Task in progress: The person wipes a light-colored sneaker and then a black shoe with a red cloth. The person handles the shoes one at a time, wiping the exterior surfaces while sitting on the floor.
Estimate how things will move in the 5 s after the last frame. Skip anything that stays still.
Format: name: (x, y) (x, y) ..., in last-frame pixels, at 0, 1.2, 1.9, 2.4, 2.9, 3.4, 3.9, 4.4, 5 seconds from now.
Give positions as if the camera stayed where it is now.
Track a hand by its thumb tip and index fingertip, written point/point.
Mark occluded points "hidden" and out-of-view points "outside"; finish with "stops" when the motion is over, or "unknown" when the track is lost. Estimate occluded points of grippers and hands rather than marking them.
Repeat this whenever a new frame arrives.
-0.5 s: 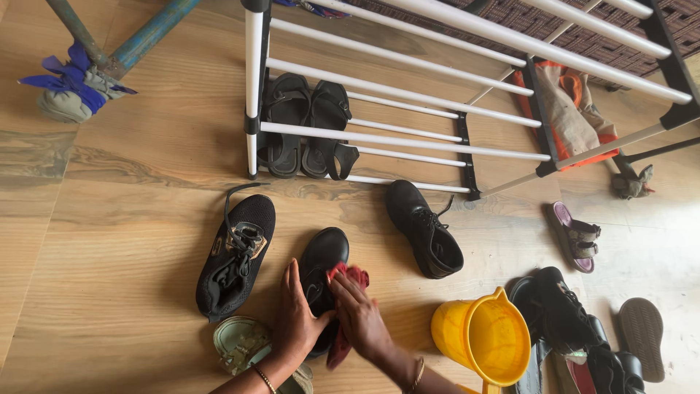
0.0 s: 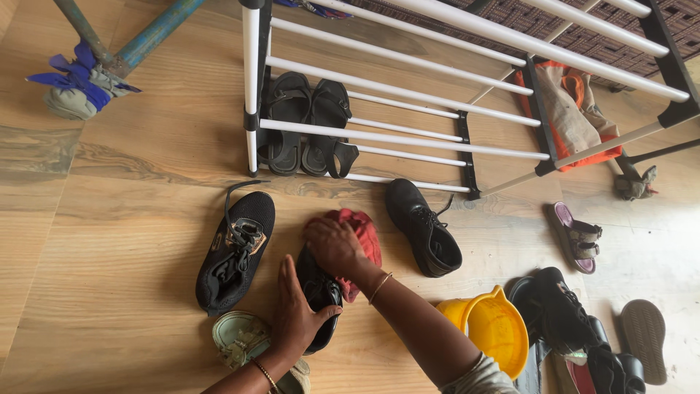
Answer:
black leather lace-up shoe: (319, 289) (319, 285) (325, 284) (311, 260) (310, 259) (312, 258) (313, 251) (307, 261) (314, 251)
red cloth: (357, 243) (357, 260) (363, 258) (342, 289) (340, 274) (341, 219) (343, 290) (345, 237) (362, 287)
left hand: (344, 312)/(284, 257) (338, 310)/(294, 259) (322, 284)/(300, 249) (287, 252)/(289, 242) (284, 257)/(296, 255) (289, 259)/(297, 244) (291, 260)/(300, 246) (292, 260)/(295, 242) (313, 270)/(294, 251)
right hand: (310, 248)/(308, 236) (342, 262)/(328, 242) (362, 233)/(354, 222) (322, 318)/(312, 290) (330, 279)/(324, 250) (328, 210)/(316, 191) (321, 330)/(316, 286) (330, 257)/(313, 227) (326, 310)/(360, 274)

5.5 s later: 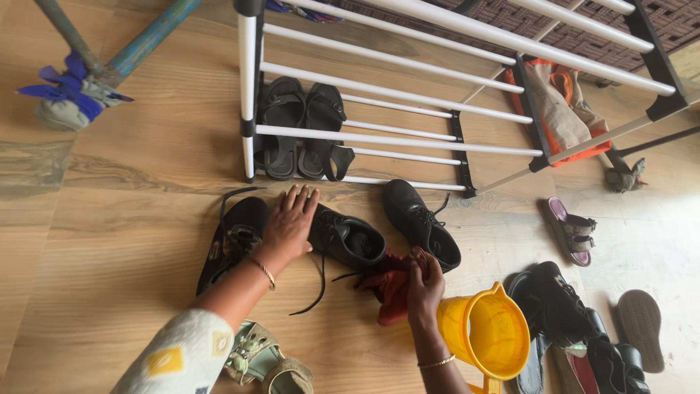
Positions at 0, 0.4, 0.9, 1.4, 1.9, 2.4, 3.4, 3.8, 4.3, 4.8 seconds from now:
black leather lace-up shoe: (334, 235) (335, 244) (348, 243) (345, 241) (353, 234) (340, 229) (349, 249) (327, 257) stops
red cloth: (389, 285) (410, 282) (384, 275) (370, 253) (366, 263) (363, 237) (377, 246) (370, 288) (374, 295) (341, 334)
left hand: (306, 244)/(317, 189) (305, 264)/(324, 208) (331, 286)/(314, 230) (335, 284)/(316, 232) (327, 280)/(312, 228) (335, 277)/(311, 230) (334, 297)/(320, 242) (288, 264)/(317, 224) (311, 250)/(331, 235) (316, 260)/(299, 235)
right hand: (414, 262)/(417, 251) (445, 258)/(444, 250) (399, 250)/(405, 233) (381, 213)/(388, 202) (328, 276)/(343, 247) (372, 205)/(373, 198) (394, 222)/(392, 209) (388, 258)/(380, 247) (381, 266)/(367, 257) (363, 304)/(356, 301)

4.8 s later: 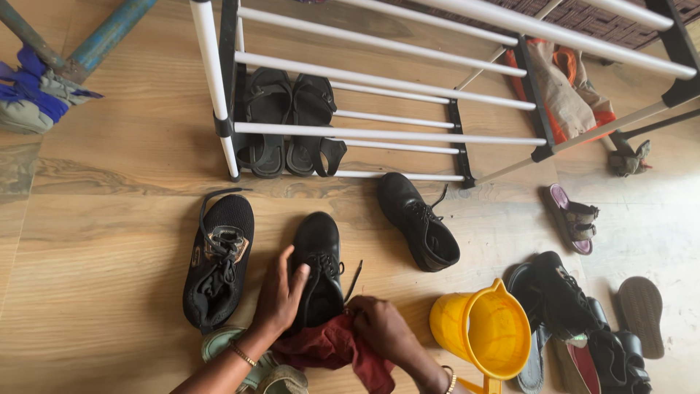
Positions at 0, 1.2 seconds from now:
red cloth: (334, 348) (334, 241)
left hand: (306, 270)/(289, 244) (320, 304)/(280, 262)
right hand: (357, 316)/(349, 312) (316, 231)/(314, 214)

